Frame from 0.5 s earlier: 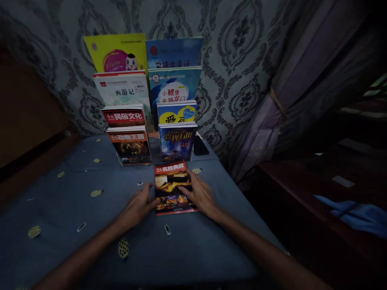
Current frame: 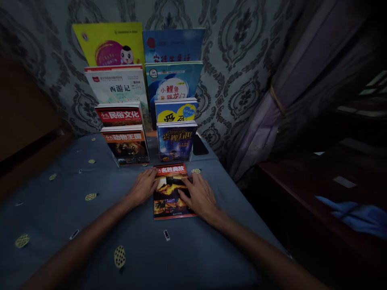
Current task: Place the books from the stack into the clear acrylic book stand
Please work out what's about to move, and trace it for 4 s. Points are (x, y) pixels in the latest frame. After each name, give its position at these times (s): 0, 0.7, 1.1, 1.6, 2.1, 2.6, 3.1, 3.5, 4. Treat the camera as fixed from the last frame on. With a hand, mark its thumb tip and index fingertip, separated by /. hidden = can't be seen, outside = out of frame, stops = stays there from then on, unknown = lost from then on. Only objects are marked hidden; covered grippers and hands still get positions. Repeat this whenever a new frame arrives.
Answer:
left hand: (157, 179)/(159, 172) (158, 179)/(159, 172) (158, 179)/(163, 171) (176, 175)/(184, 169) (182, 192)/(194, 189) (187, 217)/(204, 216) (180, 222)/(207, 223) (160, 187)/(166, 177) (157, 185)/(164, 176)
right hand: (180, 189)/(179, 181) (177, 174)/(170, 167) (186, 166)/(179, 160) (187, 165)/(180, 160) (186, 167)/(178, 162) (183, 171)/(178, 163) (182, 173)/(178, 164) (181, 176)/(176, 169) (166, 221)/(154, 214)

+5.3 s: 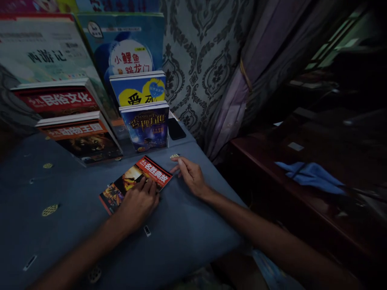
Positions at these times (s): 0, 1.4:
left hand: (155, 194)/(155, 186) (143, 186)/(150, 178)
right hand: (177, 160)/(168, 159) (153, 161)/(148, 162)

